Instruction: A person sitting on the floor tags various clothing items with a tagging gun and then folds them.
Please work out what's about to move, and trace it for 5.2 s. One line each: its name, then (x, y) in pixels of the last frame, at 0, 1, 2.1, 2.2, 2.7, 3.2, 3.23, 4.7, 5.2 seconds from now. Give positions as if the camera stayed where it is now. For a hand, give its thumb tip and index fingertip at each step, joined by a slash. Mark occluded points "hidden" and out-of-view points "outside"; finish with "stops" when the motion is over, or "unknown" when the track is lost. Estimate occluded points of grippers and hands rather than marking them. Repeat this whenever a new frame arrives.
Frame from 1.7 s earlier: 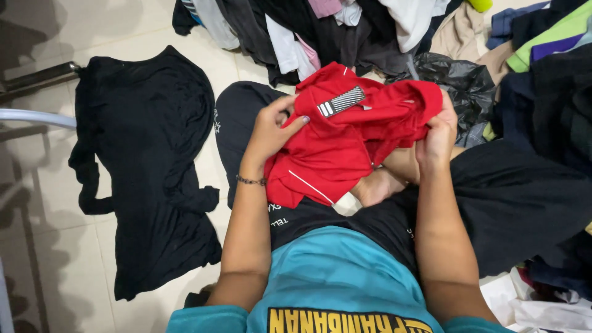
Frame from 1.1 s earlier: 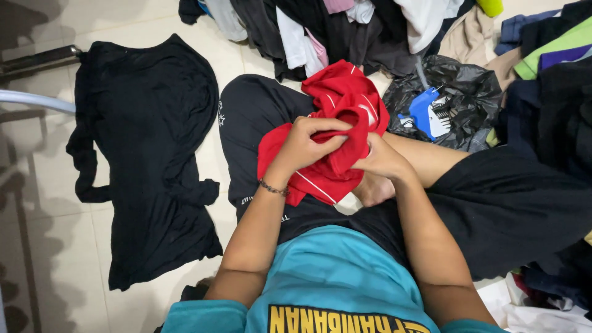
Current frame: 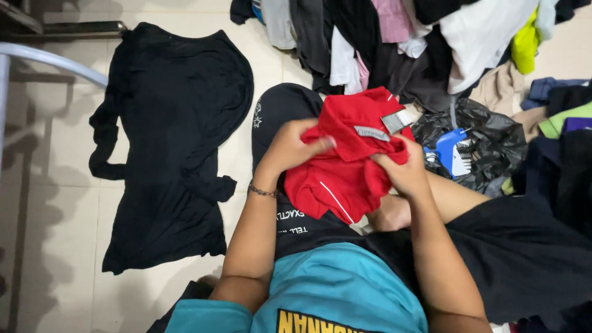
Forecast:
red long-sleeve polo shirt: (344, 162) (282, 129) (255, 111) (233, 123) (184, 121) (206, 128) (208, 128) (177, 111) (180, 117)
left hand: (335, 141)/(330, 130) (203, 107)/(227, 103) (211, 136)/(209, 125) (182, 142)/(179, 131) (132, 138)/(109, 128) (158, 99)/(147, 84) (164, 95)/(150, 82) (208, 125)/(203, 119) (221, 138)/(214, 118)
right hand: (368, 154)/(375, 144) (276, 75)/(283, 67) (222, 15)/(233, 12) (216, 17)/(228, 14) (171, 56)/(190, 43) (203, 73)/(203, 62) (203, 75)/(205, 61) (242, 79)/(246, 73) (222, 60)/(227, 56)

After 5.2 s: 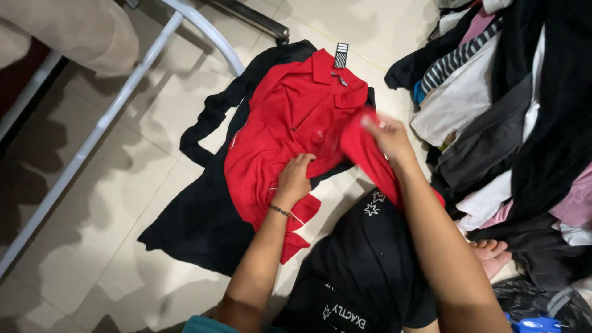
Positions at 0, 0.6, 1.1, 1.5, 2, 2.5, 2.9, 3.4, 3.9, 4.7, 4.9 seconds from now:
red long-sleeve polo shirt: (287, 143) (287, 147) (288, 147) (296, 152) (299, 152) (297, 150) (297, 143) (299, 122) (291, 125) (276, 136) (268, 137)
left hand: (309, 179)/(313, 157) (314, 179)/(325, 168) (325, 191)/(330, 180) (261, 127)/(260, 111) (273, 131)/(261, 116) (268, 126)/(261, 109) (253, 127)/(245, 116) (233, 131)/(218, 126) (239, 156)/(231, 159) (171, 170)/(179, 168) (192, 171)/(185, 168)
right hand: (363, 122)/(366, 117) (351, 133)/(364, 109) (351, 146)/(353, 147) (337, 129)/(342, 123) (292, 104)/(278, 82) (284, 99)/(286, 96) (300, 75)/(301, 76) (264, 121)/(256, 116) (247, 127)/(242, 124) (249, 195)/(245, 187) (238, 211)/(233, 201)

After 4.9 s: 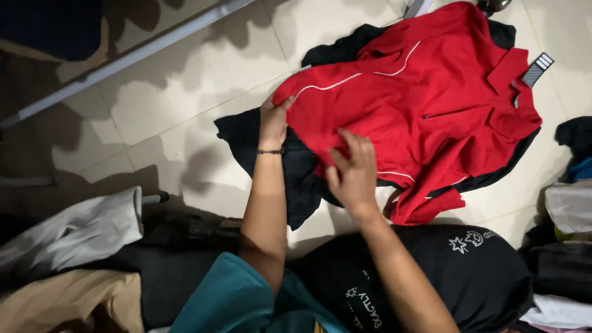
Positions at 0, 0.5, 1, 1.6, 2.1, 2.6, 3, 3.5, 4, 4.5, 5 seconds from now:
red long-sleeve polo shirt: (402, 111) (396, 118) (389, 128) (389, 127) (372, 139) (374, 138) (376, 132) (380, 130) (383, 127) (380, 126) (374, 130)
left hand: (297, 93)/(290, 85) (267, 93)/(265, 93) (261, 89)/(259, 80) (272, 94)/(267, 91) (249, 109)/(243, 85) (288, 93)/(298, 72) (368, 52)/(361, 39) (358, 37)/(361, 35) (363, 41)/(384, 17) (311, 21)/outside (330, 114)/(310, 72)
right hand: (330, 164)/(331, 152) (348, 184)/(348, 164) (333, 200)/(341, 179) (309, 213)/(310, 204) (301, 245)/(312, 244) (361, 163)/(370, 159) (393, 143)/(411, 126) (407, 135)/(420, 120) stops

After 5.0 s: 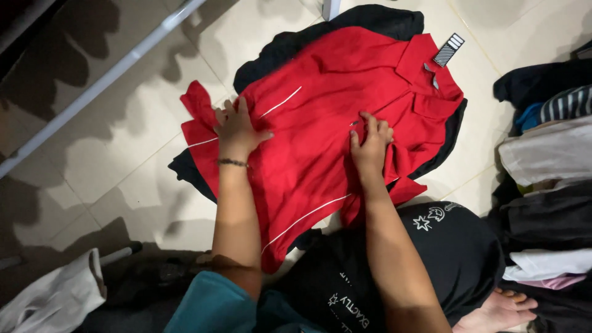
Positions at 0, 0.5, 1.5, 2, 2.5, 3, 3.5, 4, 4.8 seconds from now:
red long-sleeve polo shirt: (319, 134) (323, 142) (320, 133) (327, 140) (325, 135) (329, 137) (327, 138) (329, 142) (338, 145)
left hand: (272, 129)/(242, 94) (334, 46)/(326, 32) (376, 191)/(376, 180) (321, 190)/(329, 198) (310, 178)/(313, 175) (273, 193)/(283, 186) (258, 211)/(267, 190) (279, 166)/(267, 162) (343, 186)/(338, 176)
right hand: (353, 131)/(361, 113) (427, 134)/(422, 128) (434, 123)/(440, 123) (446, 120)/(456, 119) (375, 149)/(378, 145) (382, 145)/(384, 138) (384, 143)/(385, 136) (378, 139)/(380, 134) (370, 156)/(372, 146)

